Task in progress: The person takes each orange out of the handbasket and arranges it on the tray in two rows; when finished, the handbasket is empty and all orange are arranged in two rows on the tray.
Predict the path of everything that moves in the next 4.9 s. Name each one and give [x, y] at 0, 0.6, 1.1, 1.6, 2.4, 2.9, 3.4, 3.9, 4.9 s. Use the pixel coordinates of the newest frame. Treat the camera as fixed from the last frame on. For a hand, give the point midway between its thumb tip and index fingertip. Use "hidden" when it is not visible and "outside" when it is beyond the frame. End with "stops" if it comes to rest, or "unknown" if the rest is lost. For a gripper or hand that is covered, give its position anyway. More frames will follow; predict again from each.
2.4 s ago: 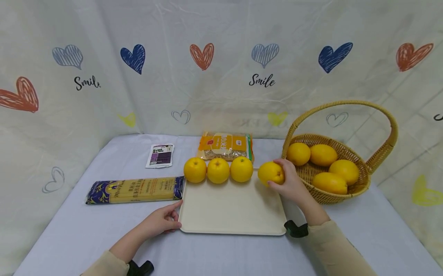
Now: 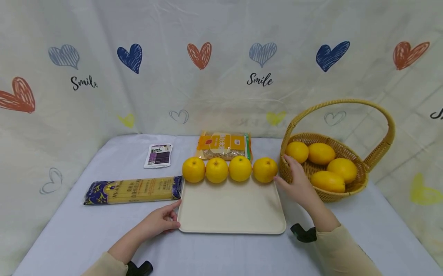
orange: [328, 182] [328, 182] [325, 180] [324, 180] [319, 164] [279, 168] [245, 172] [222, 178] [193, 192]
right hand: [286, 167] [328, 167] [323, 174] [323, 176] [324, 161] [284, 168] [248, 175] [230, 177] [196, 191]

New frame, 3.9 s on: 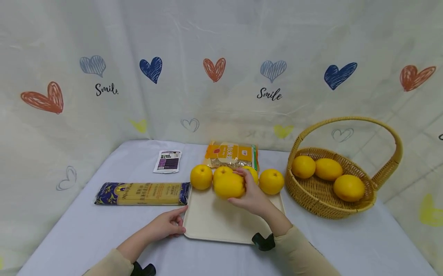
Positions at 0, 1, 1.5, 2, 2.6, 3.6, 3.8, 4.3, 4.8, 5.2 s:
orange: [229, 185] [200, 198] stops
right hand: [237, 185] [203, 196] [204, 195] [205, 196] [262, 177] [308, 165] stops

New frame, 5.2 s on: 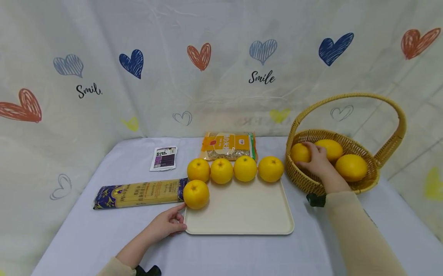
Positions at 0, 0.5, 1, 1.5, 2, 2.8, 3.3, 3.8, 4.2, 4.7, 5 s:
orange: [301, 153] [310, 147] [310, 150] [276, 161] [241, 178] [223, 190] stops
right hand: [307, 153] [320, 144] [318, 148] [285, 159] [245, 176] [229, 188] [229, 190] [230, 190] [230, 190] [234, 186] [248, 173]

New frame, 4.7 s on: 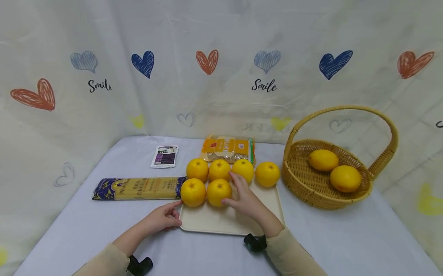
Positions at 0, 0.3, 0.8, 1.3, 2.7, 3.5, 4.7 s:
orange: [345, 179] [345, 179] [345, 179] [344, 177] [340, 171] [313, 164] [268, 176]
right hand: [230, 186] [245, 174] [317, 159] [336, 166] [346, 167] [317, 161] [274, 173]

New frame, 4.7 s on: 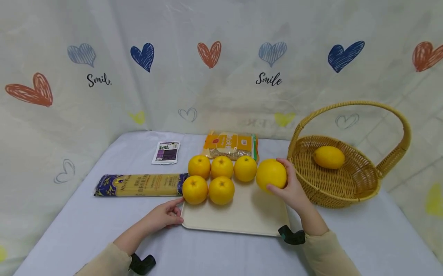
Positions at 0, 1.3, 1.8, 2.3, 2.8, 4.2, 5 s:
orange: [271, 176] [254, 185] [249, 189] stops
right hand: [278, 172] [259, 183] [255, 188] [254, 188] [254, 187] [337, 155] [333, 157]

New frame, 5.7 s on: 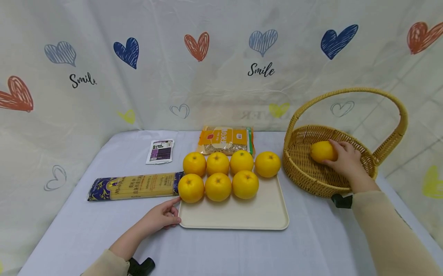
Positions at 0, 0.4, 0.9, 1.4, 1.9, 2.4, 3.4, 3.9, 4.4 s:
orange: [324, 152] [324, 153] [327, 148] [327, 146] [318, 150] [298, 167] [275, 184] stops
right hand: [332, 148] [333, 151] [336, 148] [339, 145] [324, 148] [307, 165] [284, 183] stops

